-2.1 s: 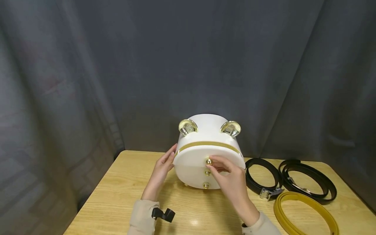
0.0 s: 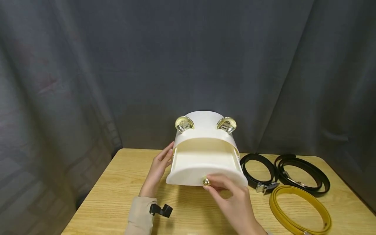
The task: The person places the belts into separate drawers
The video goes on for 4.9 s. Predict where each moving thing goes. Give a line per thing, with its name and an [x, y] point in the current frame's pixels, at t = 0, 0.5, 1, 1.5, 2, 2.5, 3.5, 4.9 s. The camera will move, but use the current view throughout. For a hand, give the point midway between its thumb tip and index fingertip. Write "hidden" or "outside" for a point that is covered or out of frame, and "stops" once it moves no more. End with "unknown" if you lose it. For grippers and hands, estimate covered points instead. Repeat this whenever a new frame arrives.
right hand: [208, 186] [208, 192] [208, 195] [209, 197] [217, 203] [238, 211] [273, 208] [307, 214]

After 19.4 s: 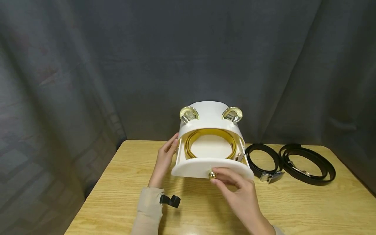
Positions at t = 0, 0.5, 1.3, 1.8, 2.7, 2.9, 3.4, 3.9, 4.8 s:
white top drawer with gold knob: [212, 169] [212, 164] [211, 156] [212, 152] [210, 145] [210, 145] [211, 143] stops
right hand: [215, 179] [214, 172] [214, 163] [214, 159] [212, 151] [212, 150] [213, 148] [213, 147] [212, 144]

